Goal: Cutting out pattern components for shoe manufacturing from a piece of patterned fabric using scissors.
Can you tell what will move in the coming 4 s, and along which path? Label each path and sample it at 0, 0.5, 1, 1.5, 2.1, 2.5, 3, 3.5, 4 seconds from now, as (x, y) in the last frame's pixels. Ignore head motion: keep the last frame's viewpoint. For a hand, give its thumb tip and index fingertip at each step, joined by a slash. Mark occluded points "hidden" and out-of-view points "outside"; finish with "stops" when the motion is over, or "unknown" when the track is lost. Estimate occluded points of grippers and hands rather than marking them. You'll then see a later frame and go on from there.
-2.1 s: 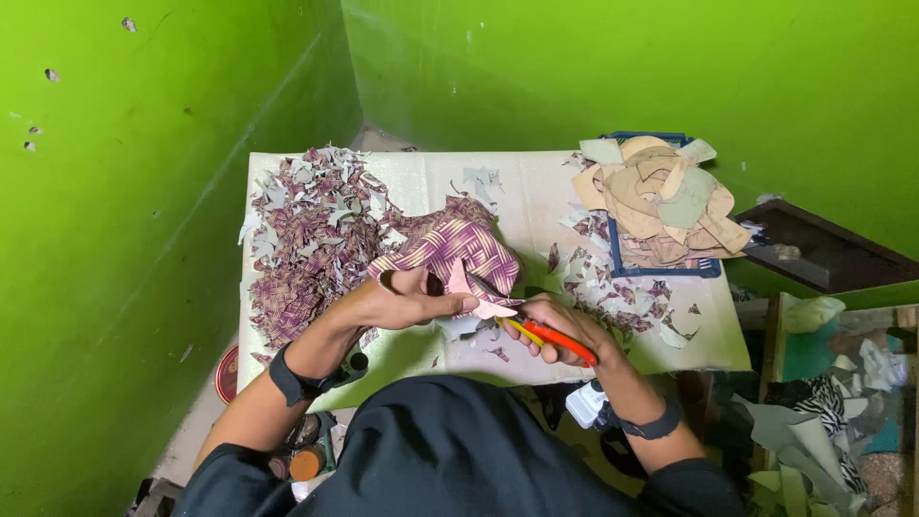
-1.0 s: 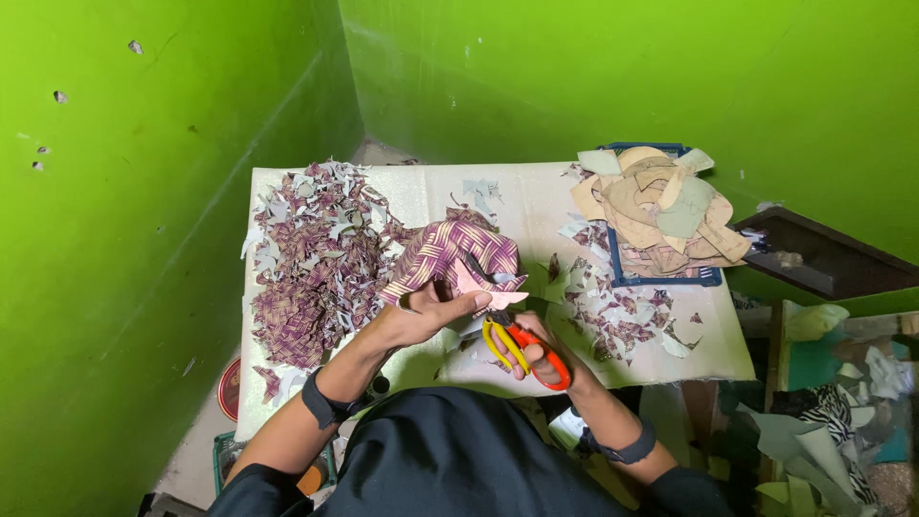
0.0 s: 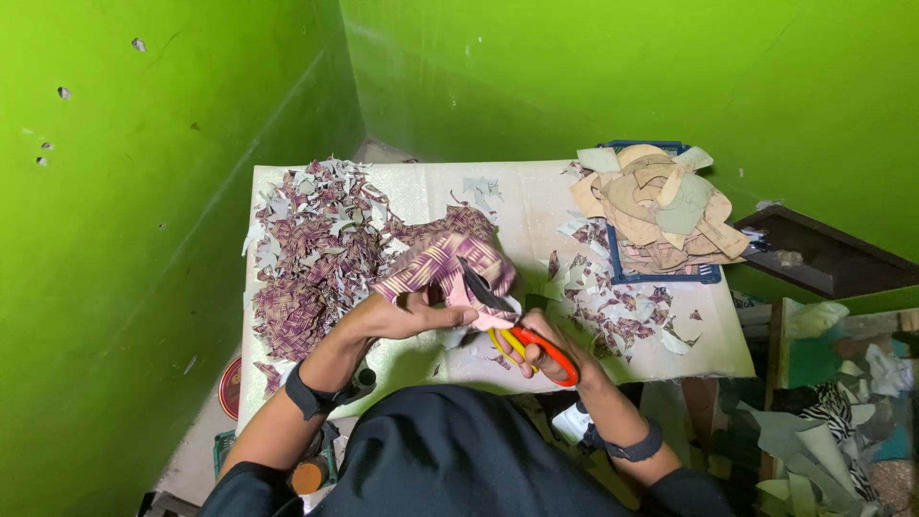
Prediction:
scissors with orange and yellow handles: (513, 325) (517, 320) (525, 318) (528, 322) (519, 331) (520, 335) (536, 294) (533, 278) (539, 248)
purple and cream patterned fabric: (454, 258) (460, 261) (464, 264) (461, 273) (459, 280) (462, 280) (460, 300) stops
pink pattern template with fabric cutout: (471, 306) (454, 318) (446, 320) (429, 327) (428, 331) (431, 331) (415, 289) (449, 227) (456, 257)
left hand: (475, 316)/(481, 280) (453, 333)/(428, 321) (437, 331)/(409, 320) (415, 331)/(413, 305) (415, 345)/(474, 335) (410, 343)/(466, 307) (398, 303)/(450, 286) (452, 240)/(439, 186) (465, 267)/(446, 215)
right hand: (543, 356)/(516, 356) (535, 363)/(525, 349) (570, 354)/(544, 337) (535, 326)/(551, 338) (561, 372)/(542, 338) (555, 374)/(546, 337) (560, 324)/(540, 321) (506, 302)/(516, 292) (491, 263)/(512, 259)

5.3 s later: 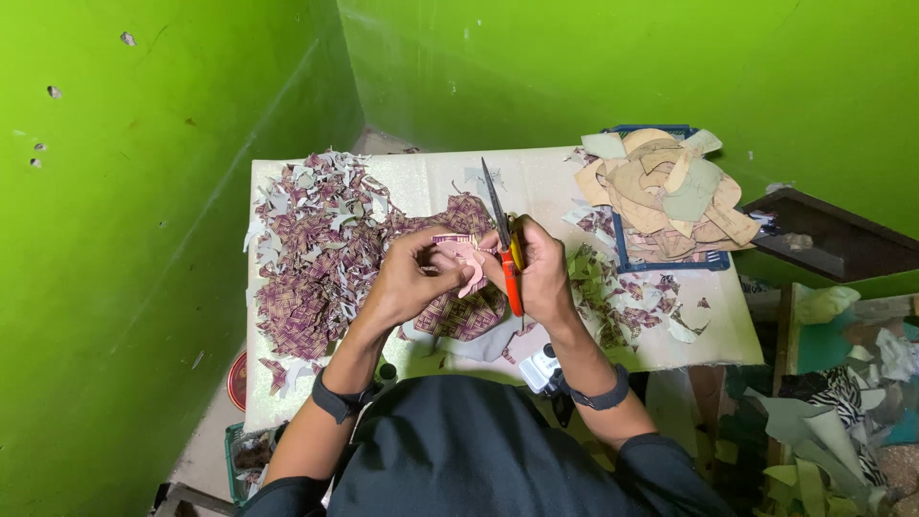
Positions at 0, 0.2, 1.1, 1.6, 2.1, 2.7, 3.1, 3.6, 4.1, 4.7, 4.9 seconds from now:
scissors with orange and yellow handles: (505, 244) (505, 243) (505, 246) (513, 243) (513, 246) (503, 273) (484, 293) stops
pink pattern template with fabric cutout: (462, 256) (462, 255) (461, 256) (464, 252) (464, 252) (417, 211) (426, 208) (425, 214) (428, 215) (417, 212) (415, 212)
left hand: (468, 272)/(465, 254) (472, 270)/(467, 253) (464, 270)/(461, 266) (459, 256)/(468, 250) (472, 271)/(465, 256) (429, 223)/(417, 210) (435, 220)/(420, 211) (435, 227)/(420, 218) (435, 229)/(420, 216) (430, 227)/(412, 212) (427, 227)/(409, 211)
right hand: (480, 255)/(489, 241) (479, 254)/(491, 240) (479, 257)/(488, 245) (483, 251)/(497, 243) (484, 252)/(500, 245) (482, 287)/(489, 281) (480, 322)/(468, 294) (478, 314)/(482, 295) (482, 321)/(472, 301) (482, 327)/(477, 315) (475, 324)/(480, 315)

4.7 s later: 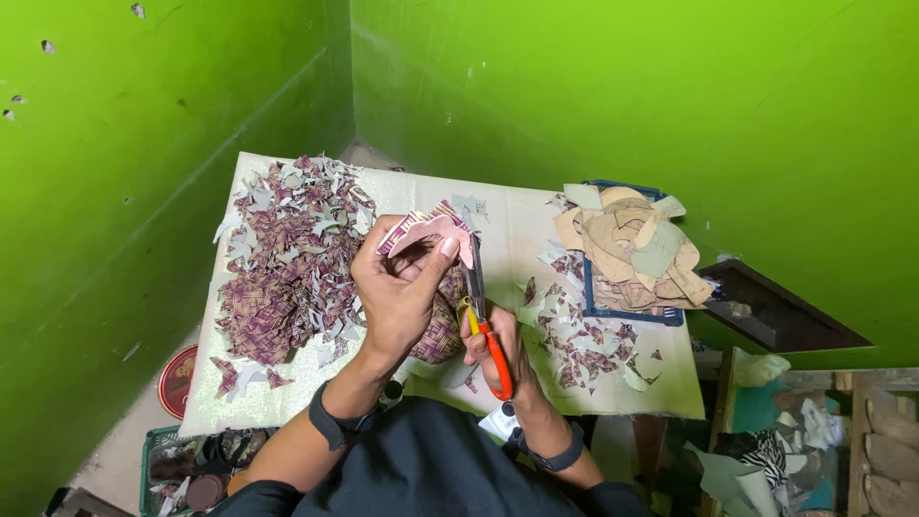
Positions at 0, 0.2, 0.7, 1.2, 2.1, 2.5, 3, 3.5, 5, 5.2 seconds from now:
scissors with orange and yellow handles: (480, 314) (478, 314) (483, 313) (497, 282) (500, 319) (486, 329) (483, 329) (487, 332) (548, 291) (540, 291)
pink pattern template with fabric cutout: (437, 228) (436, 228) (449, 237) (430, 226) (438, 244) (450, 259) (452, 263) (450, 265) (463, 299) (465, 294)
left hand: (448, 244)/(431, 228) (446, 243)/(430, 226) (459, 253)/(445, 237) (441, 243)/(428, 233) (445, 264)/(438, 240) (456, 280)/(452, 252) (460, 285)/(456, 257) (457, 288)/(453, 262) (464, 325)/(461, 307) (468, 312)/(459, 305)
right hand: (480, 346)/(467, 335) (470, 344)/(469, 336) (483, 345)/(468, 330) (470, 305)/(492, 304) (498, 361)/(482, 328) (492, 380)/(469, 337) (488, 382)/(470, 347) (484, 380)/(487, 356) (489, 314)/(507, 306) (489, 310)/(506, 304)

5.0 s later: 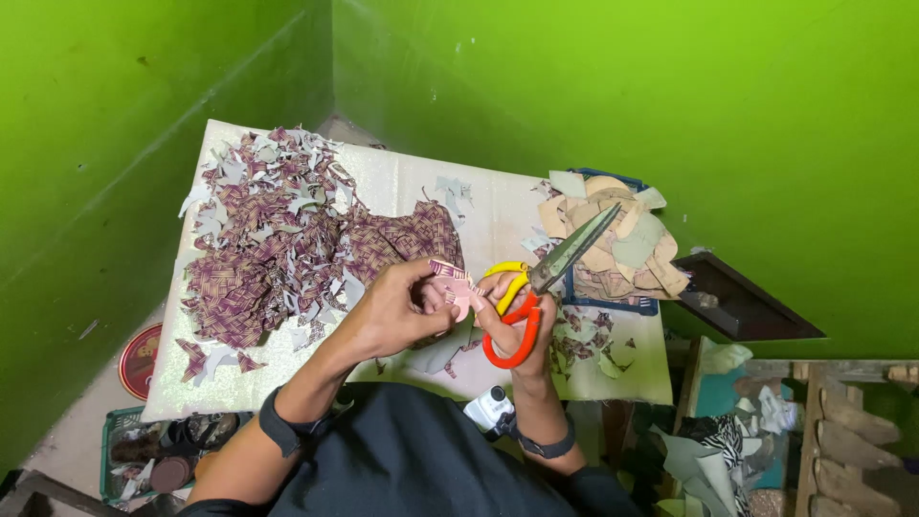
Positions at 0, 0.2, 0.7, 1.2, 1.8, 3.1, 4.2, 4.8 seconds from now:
scissors with orange and yellow handles: (538, 281) (530, 280) (476, 313) (471, 316) (473, 318) (479, 322) (528, 291) (521, 289)
pink pattern template with fabric cutout: (452, 286) (456, 281) (443, 249) (443, 250) (444, 252) (443, 264) (460, 300) (456, 299)
left hand: (454, 313)/(451, 294) (458, 300)/(449, 292) (441, 267)/(444, 248) (441, 269)/(443, 256) (441, 273)/(446, 259) (444, 285)/(441, 246) (456, 322)/(456, 280) (458, 296)/(455, 287)
right hand: (478, 303)/(497, 295) (478, 298)/(496, 293) (480, 358)/(459, 325) (474, 361)/(455, 326) (487, 367)/(463, 340) (493, 372)/(475, 338) (469, 308)/(492, 298) (472, 298)/(490, 294)

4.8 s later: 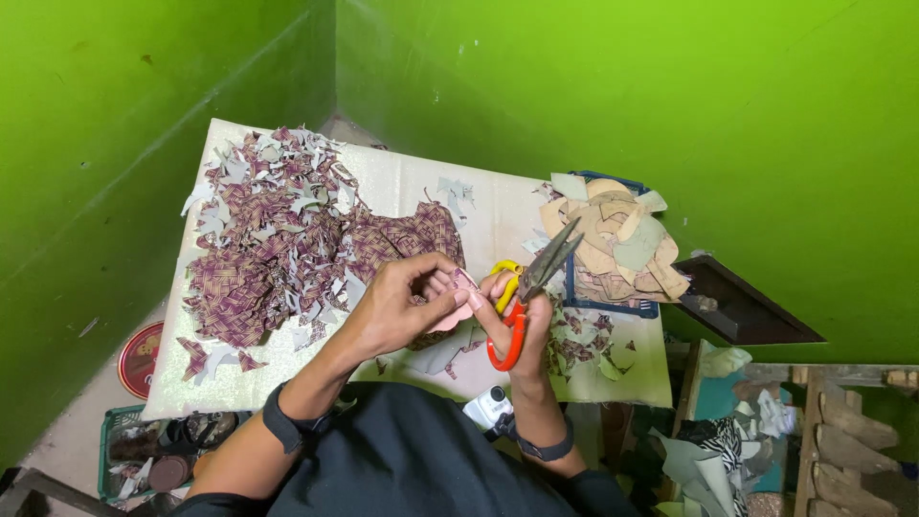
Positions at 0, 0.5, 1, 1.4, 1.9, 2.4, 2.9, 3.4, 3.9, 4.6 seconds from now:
scissors with orange and yellow handles: (526, 290) (471, 325) (472, 324) (475, 323) (476, 325) (477, 325) (481, 321) (475, 322) (500, 300) (515, 289)
pink pattern template with fabric cutout: (461, 299) (444, 271) (450, 280) (449, 280) (446, 288) (452, 293) (450, 292) (446, 296) (444, 284) (459, 283)
left hand: (463, 296)/(460, 287) (445, 269)/(437, 252) (451, 281)/(445, 258) (451, 282)/(443, 259) (451, 288)/(441, 267) (459, 294)/(449, 273) (456, 294)/(446, 273) (455, 297)/(445, 277) (449, 283)/(447, 260) (446, 288)/(448, 260)
right hand: (477, 299)/(494, 294) (477, 359)/(453, 335) (481, 359)/(452, 341) (486, 361)/(464, 346) (477, 364)/(473, 340) (476, 359)/(462, 339) (486, 361)/(471, 341) (481, 360)/(471, 344) (492, 330)/(475, 319) (474, 296)/(495, 290)

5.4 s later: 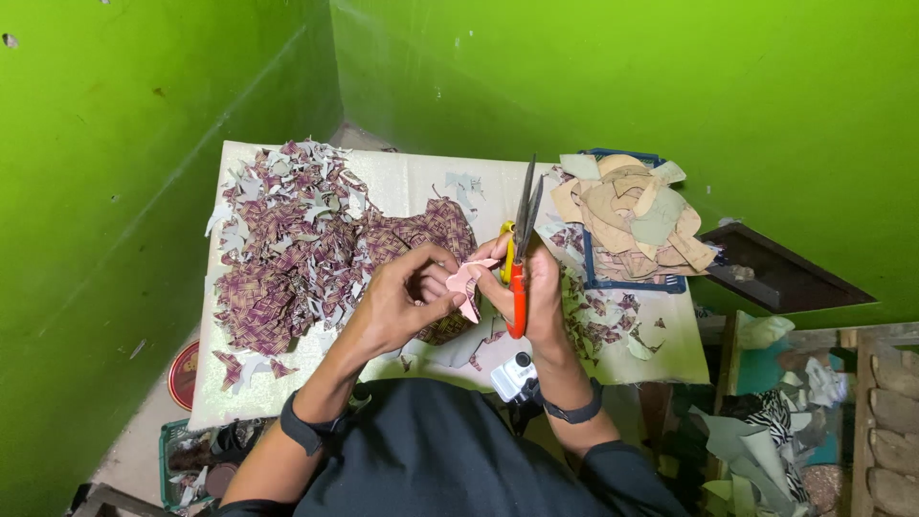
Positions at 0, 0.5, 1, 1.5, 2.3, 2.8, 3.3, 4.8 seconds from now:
scissors with orange and yellow handles: (520, 254) (525, 251) (525, 252) (543, 257) (544, 257) (492, 321) (479, 329) (478, 325)
pink pattern template with fabric cutout: (467, 283) (468, 286) (468, 285) (455, 274) (459, 283) (419, 249) (427, 253) (428, 257)
left hand: (462, 301)/(456, 272) (464, 310)/(467, 273) (471, 311)/(471, 272) (446, 301)/(460, 256) (456, 319)/(472, 257) (424, 278)/(418, 212) (430, 283)/(433, 220) (437, 290)/(437, 222)
right hand: (474, 270)/(496, 254) (479, 263)/(502, 252) (479, 261)/(503, 251) (493, 265)/(510, 256) (491, 268)/(510, 261) (480, 342)/(480, 329) (469, 351)/(469, 332) (457, 363)/(479, 339)

